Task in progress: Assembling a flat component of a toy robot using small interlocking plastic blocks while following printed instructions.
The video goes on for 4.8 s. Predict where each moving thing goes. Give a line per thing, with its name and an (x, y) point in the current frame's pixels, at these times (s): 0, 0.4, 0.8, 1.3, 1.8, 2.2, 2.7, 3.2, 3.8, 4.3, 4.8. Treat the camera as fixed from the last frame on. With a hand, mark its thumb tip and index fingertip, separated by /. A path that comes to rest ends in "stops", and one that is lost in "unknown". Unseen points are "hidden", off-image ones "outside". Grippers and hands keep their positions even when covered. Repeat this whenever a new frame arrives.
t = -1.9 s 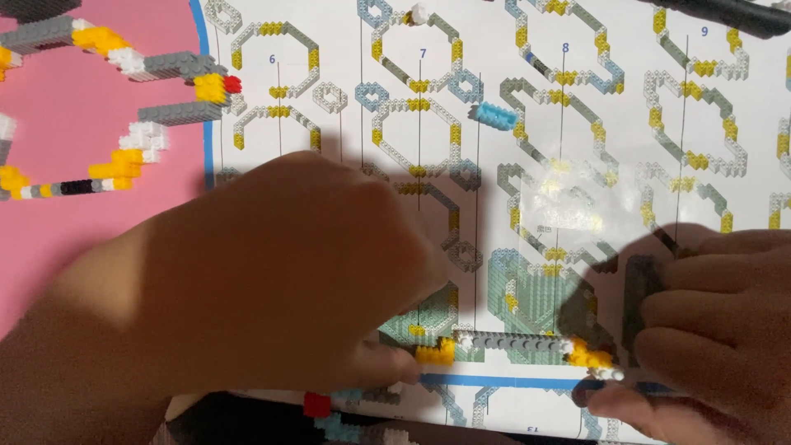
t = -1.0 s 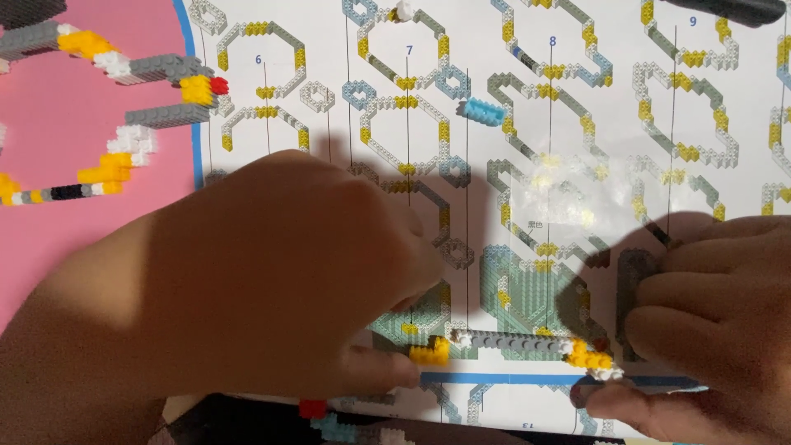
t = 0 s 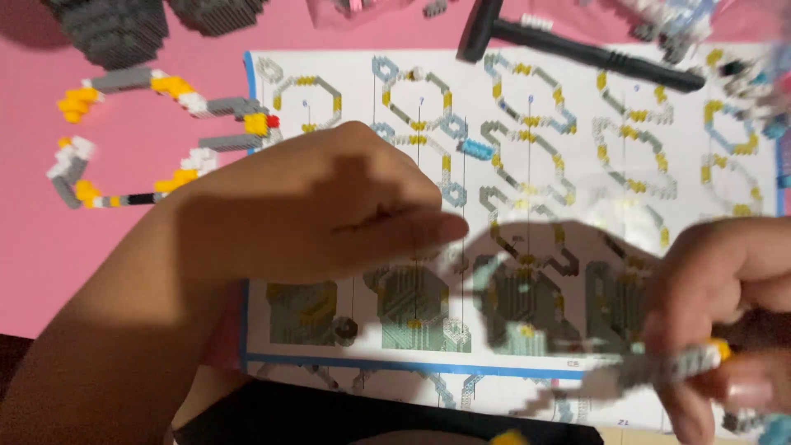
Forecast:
gray, yellow and white block ring with blue ends and a red tip: (624, 389) (679, 70) (619, 115) (516, 190) stops
left hand: (453, 234)/(376, 248) (399, 42)/(507, 156) (449, 163)/(466, 126) (442, 164)/(437, 113) (508, 259)/(508, 263) (498, 245)/(507, 255) (489, 245)/(502, 257) (486, 252)/(510, 257) (490, 254)/(506, 258) (469, 259)/(499, 262) (467, 260)/(500, 261)
right hand: (739, 397)/(657, 348) (758, 197)/(736, 122) (586, 329)/(562, 282) (714, 324)/(735, 318) (584, 274)/(567, 231) (576, 262)/(566, 235) (591, 273)/(572, 260) (604, 282)/(565, 270) (587, 271)/(602, 243) (591, 276)/(571, 260) (600, 280)/(568, 271)

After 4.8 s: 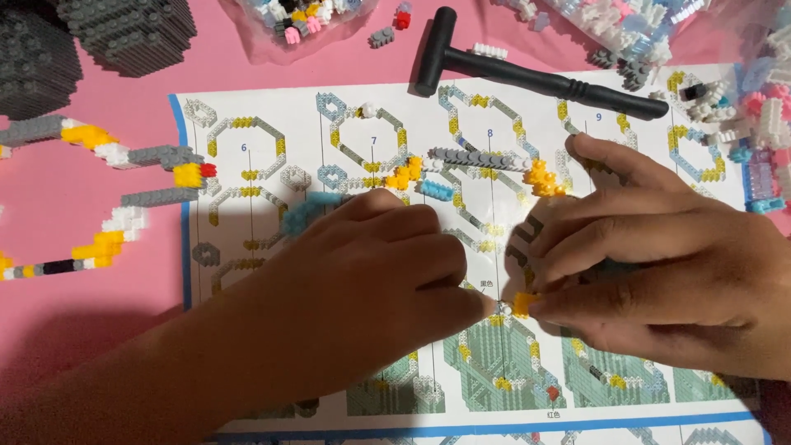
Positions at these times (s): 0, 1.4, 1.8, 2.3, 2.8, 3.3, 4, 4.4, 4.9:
gray, yellow and white block ring with blue ends and a red tip: (477, 231) (480, 233) (481, 230) (477, 230) (479, 232) (474, 232) (503, 214) (542, 71) (576, 7)
left hand: (433, 301)/(466, 306) (436, 305)/(466, 307) (433, 300)/(464, 302) (431, 296)/(466, 303) (453, 316)/(476, 300) (390, 316)/(405, 156) (366, 249)/(429, 106) (365, 163)/outside (322, 116)/outside
right hand: (571, 328)/(537, 316) (537, 337)/(506, 316) (523, 326)/(514, 316) (520, 328)/(521, 311) (557, 333)/(529, 310) (596, 342)/(552, 290) (652, 306)/(632, 195) (726, 142)/(737, 68) outside

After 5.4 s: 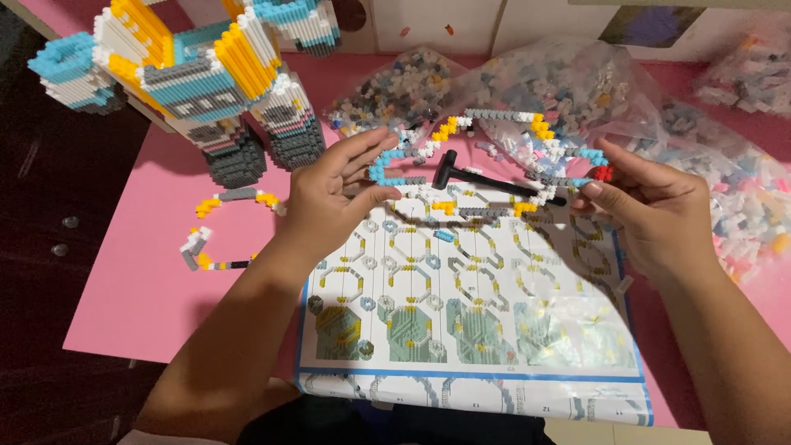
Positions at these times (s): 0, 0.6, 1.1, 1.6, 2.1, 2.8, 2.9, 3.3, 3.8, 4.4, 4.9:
gray, yellow and white block ring with blue ends and a red tip: (492, 163) (495, 163) (503, 167) (501, 171) (493, 162) (489, 177) (487, 177) (487, 191) (485, 196) (487, 201) (464, 229)
left hand: (393, 195)/(381, 132) (398, 194)/(388, 131) (403, 204)/(382, 135) (406, 211)/(382, 137) (397, 186)/(383, 121) (386, 162)/(420, 154) (387, 167)/(417, 158) (387, 185)/(414, 173) (384, 193)/(412, 178) (386, 176)/(415, 181) (422, 198)/(427, 207)
right hand: (593, 193)/(602, 144) (593, 189)/(602, 145) (601, 181)/(609, 140) (597, 180)/(604, 143) (595, 179)/(604, 144) (591, 179)/(592, 166) (588, 185)/(588, 172) (589, 195)/(587, 179) (589, 201)/(585, 182) (588, 203)/(584, 187) (556, 213)/(556, 207)

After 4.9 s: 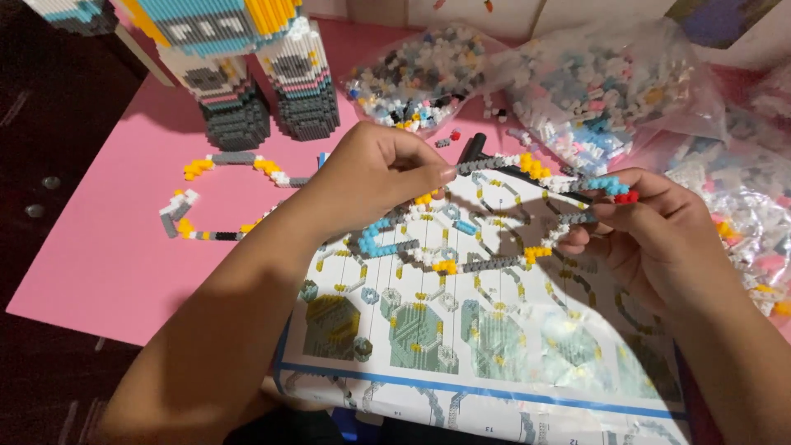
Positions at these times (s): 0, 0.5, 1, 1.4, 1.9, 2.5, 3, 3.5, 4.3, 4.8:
gray, yellow and white block ring with blue ends and a red tip: (492, 214) (488, 197) (492, 198) (490, 193) (485, 196) (482, 209) (482, 206) (475, 219) (485, 266) (488, 282)
left hand: (451, 167)/(454, 181) (447, 159)/(442, 177) (441, 156)/(440, 165) (441, 154)/(441, 157) (410, 114)/(443, 155) (411, 114)/(447, 161) (412, 117)/(447, 163) (448, 175)/(450, 192) (468, 194)/(449, 233) (476, 216)/(477, 248)
right hand: (598, 207)/(601, 198) (598, 201)/(591, 192) (602, 197)/(598, 194) (617, 196)/(603, 205) (620, 185)/(613, 209) (614, 185)/(607, 205) (616, 194)/(610, 203) (605, 206)/(600, 225) (544, 232)/(522, 240) (527, 245)/(523, 264)

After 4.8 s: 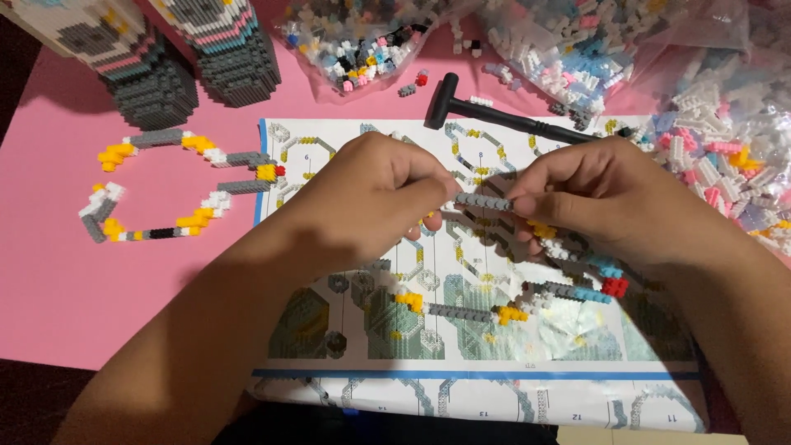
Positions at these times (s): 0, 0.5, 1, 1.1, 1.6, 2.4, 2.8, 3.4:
gray, yellow and white block ring with blue ends and a red tip: (470, 257) (466, 254) (459, 257) (461, 258) (458, 257) (458, 262) (450, 264) (450, 263)
left hand: (449, 180)/(454, 219) (460, 188)/(447, 222) (474, 199)/(463, 220) (474, 200)/(464, 222) (474, 199)/(464, 219) (482, 199)/(475, 218) (464, 184)/(471, 207) (469, 193)/(478, 211)
right hand: (514, 208)/(510, 231) (516, 212)/(500, 217) (505, 207)/(485, 220) (504, 207)/(482, 223) (498, 205)/(479, 225) (489, 202)/(472, 215) (496, 231)/(480, 225) (491, 233)/(485, 225)

